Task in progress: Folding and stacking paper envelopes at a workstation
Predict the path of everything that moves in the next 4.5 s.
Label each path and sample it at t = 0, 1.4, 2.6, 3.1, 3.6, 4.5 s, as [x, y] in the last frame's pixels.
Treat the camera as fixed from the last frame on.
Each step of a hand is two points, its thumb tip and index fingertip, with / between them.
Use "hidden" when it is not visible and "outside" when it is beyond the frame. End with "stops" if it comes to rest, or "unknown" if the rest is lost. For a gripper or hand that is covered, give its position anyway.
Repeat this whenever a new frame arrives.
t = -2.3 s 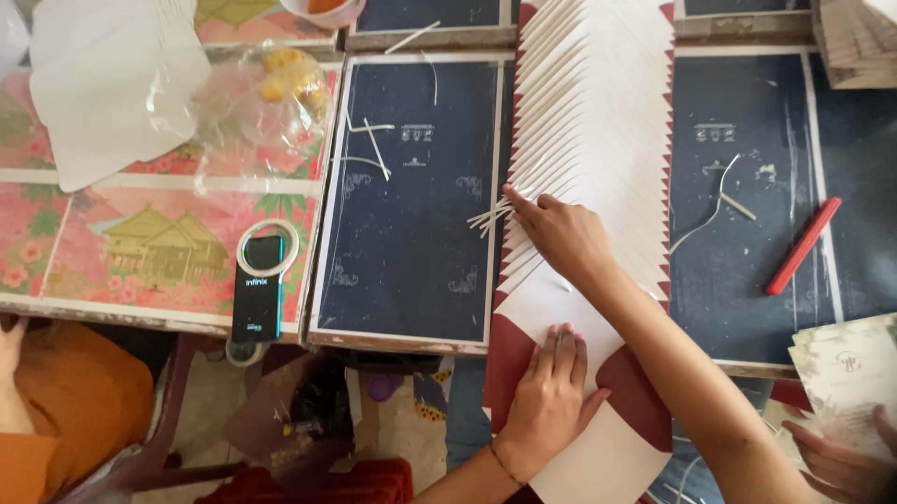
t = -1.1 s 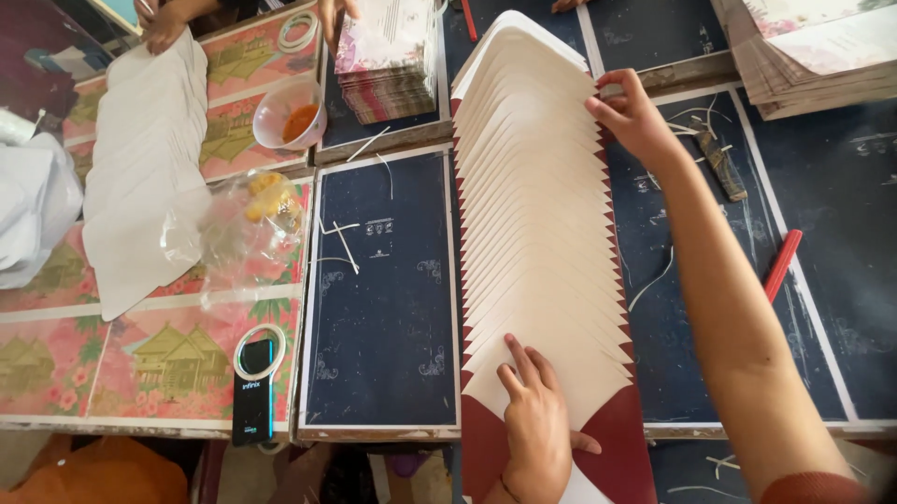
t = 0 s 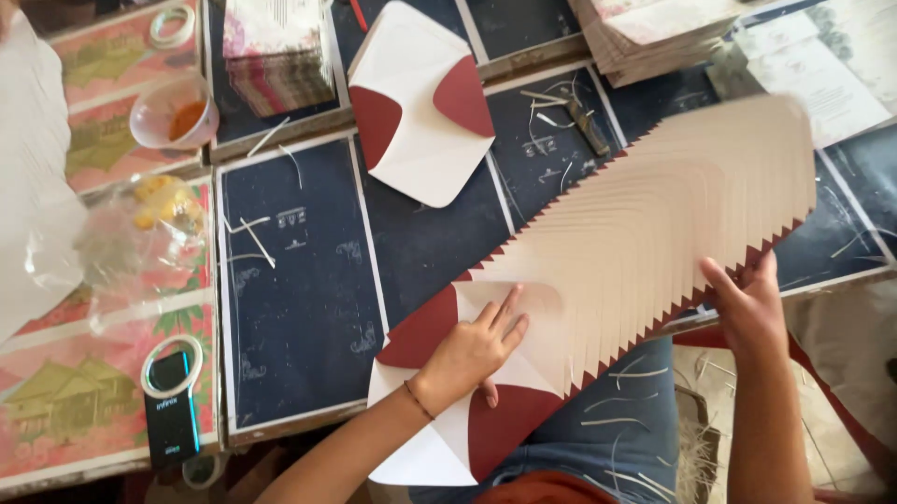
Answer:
batch of maroon and cream envelopes: [596, 280] [572, 288] stops
left hand: [490, 403]/[522, 316] [499, 412]/[439, 344] [506, 380]/[491, 342] [482, 412]/[474, 375] [522, 362]/[512, 335] [535, 354]/[533, 333]
right hand: [699, 261]/[770, 252] [494, 341]/[470, 306] [578, 305]/[560, 301] [465, 354]/[464, 312] [608, 285]/[583, 280] [606, 274]/[586, 268]

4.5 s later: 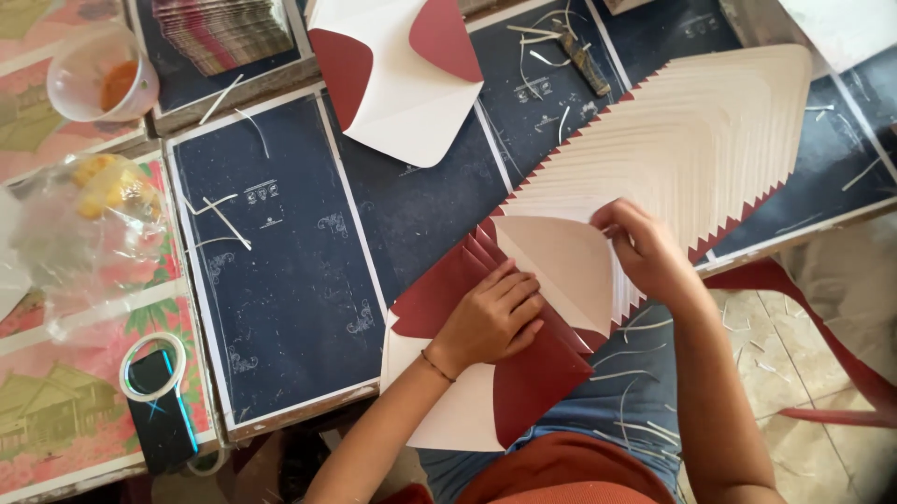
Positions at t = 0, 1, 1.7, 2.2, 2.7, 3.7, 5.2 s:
batch of maroon and cream envelopes: [582, 252] [584, 242] [587, 247] [589, 246] [593, 241] [593, 239] [603, 231]
left hand: [546, 323]/[541, 300] [535, 333]/[533, 314] [570, 309]/[569, 286] [581, 307]/[575, 277] [555, 348]/[551, 307] [592, 304]/[583, 268] [596, 304]/[587, 266]
right hand: [614, 230]/[593, 225] [560, 254]/[533, 226] [609, 229]/[586, 220] [618, 215]/[613, 208] [523, 287]/[503, 256] [580, 240]/[577, 217] [575, 247]/[549, 219]

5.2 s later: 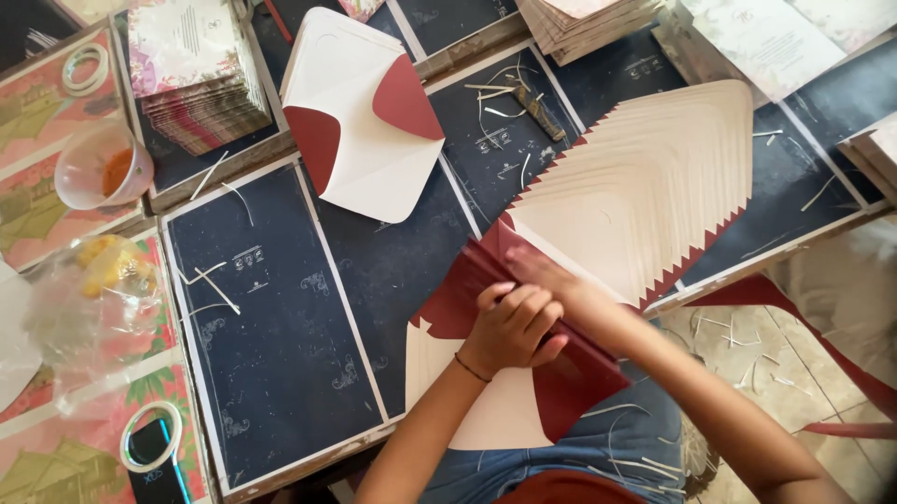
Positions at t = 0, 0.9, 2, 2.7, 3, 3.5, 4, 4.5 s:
left hand: [565, 347]/[555, 308] [573, 325]/[570, 291] [597, 305]/[589, 269] [607, 293]/[588, 264] [577, 333]/[569, 285] [616, 280]/[604, 248] [618, 276]/[603, 253] [590, 306]/[582, 275]
right hand: [544, 289]/[518, 263] [562, 246]/[555, 241] [630, 195]/[608, 192] [659, 178]/[637, 180] [552, 269]/[531, 239] [635, 185]/[617, 174] [636, 194]/[623, 189] [567, 257]/[542, 229]

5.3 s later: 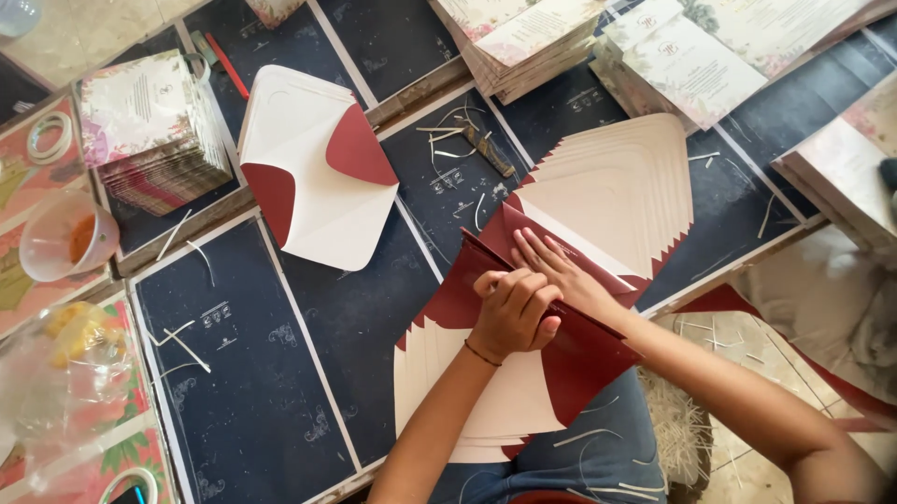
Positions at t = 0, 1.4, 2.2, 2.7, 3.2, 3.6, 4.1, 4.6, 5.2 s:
batch of maroon and cream envelopes: [537, 297] [541, 299] [540, 296] [532, 298] [525, 307] [527, 300] [521, 306] [517, 309] [513, 310]
left hand: [558, 328]/[557, 290] [585, 307]/[577, 273] [589, 275]/[582, 259] [603, 261]/[595, 247] [573, 291]/[565, 273] [607, 245]/[592, 230] [576, 275]/[570, 262] [590, 255]/[580, 252] [593, 250]/[583, 239]
right hand: [526, 285]/[506, 256] [584, 224]/[549, 197] [583, 215]/[557, 196] [639, 178]/[624, 158] [550, 242]/[524, 217] [641, 145]/[626, 142] [563, 229]/[541, 218] [587, 187]/[548, 187] [598, 183]/[591, 177]

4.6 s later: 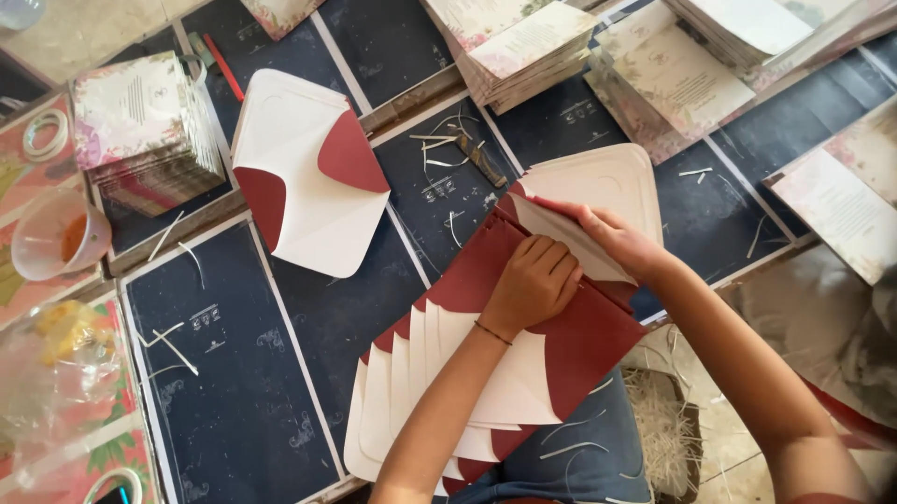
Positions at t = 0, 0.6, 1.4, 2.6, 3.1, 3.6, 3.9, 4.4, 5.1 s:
batch of maroon and cream envelopes: [507, 322] [504, 322] [502, 325] [500, 333] [499, 335] stops
left hand: [582, 271]/[572, 266] [584, 266]/[575, 254] [587, 259]/[578, 251] [599, 275]/[588, 258] [598, 272]/[591, 257] [568, 305]/[569, 286] [594, 271]/[593, 255] [597, 269]/[594, 253] [604, 278]/[599, 252]
right hand: [580, 203]/[541, 200] [593, 196]/[586, 190] [577, 206]/[546, 181] [614, 212]/[627, 209] [621, 249]/[632, 252] [545, 272]/[523, 236] [640, 193]/[625, 188] [614, 215]/[582, 193] [654, 186]/[630, 183]

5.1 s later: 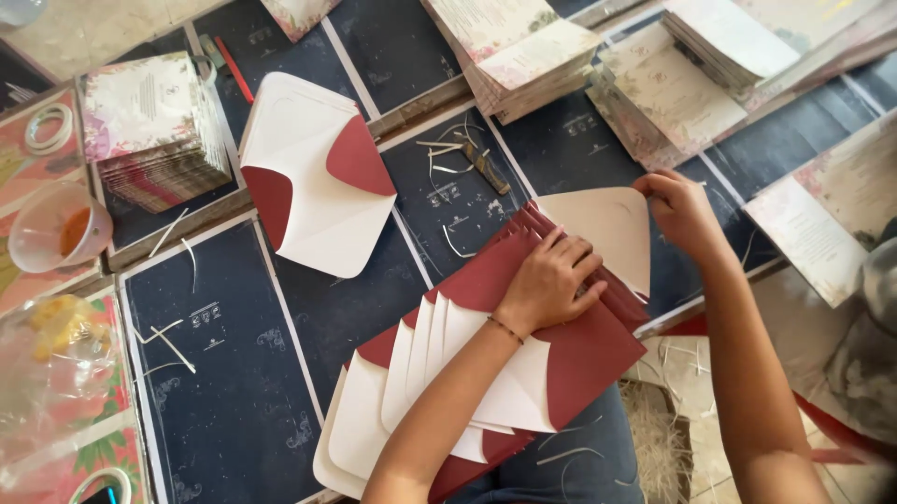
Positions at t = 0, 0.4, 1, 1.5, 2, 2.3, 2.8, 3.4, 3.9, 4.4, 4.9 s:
batch of maroon and cream envelopes: [493, 340] [495, 353] [482, 379] [422, 407] [430, 290] [344, 292] [400, 388] [360, 343] [389, 388] [398, 392] [392, 386]
left hand: [605, 283]/[600, 258] [594, 309]/[591, 288] [576, 352]/[597, 337] outside outside/[187, 475] [308, 495]/[260, 435] [313, 482]/[279, 467] [297, 406]/[220, 388] [362, 453]/[342, 443] [348, 435]/[302, 399] [340, 422]/[293, 391]
right hand: [652, 197]/[629, 194] [545, 258]/[531, 232] [601, 274]/[600, 284] [467, 397]/[460, 334] [502, 323]/[509, 307] [434, 401]/[427, 377] [433, 432]/[433, 272] [424, 329]/[437, 286] [434, 397]/[457, 325] [449, 392]/[443, 337] [443, 372]/[432, 332]

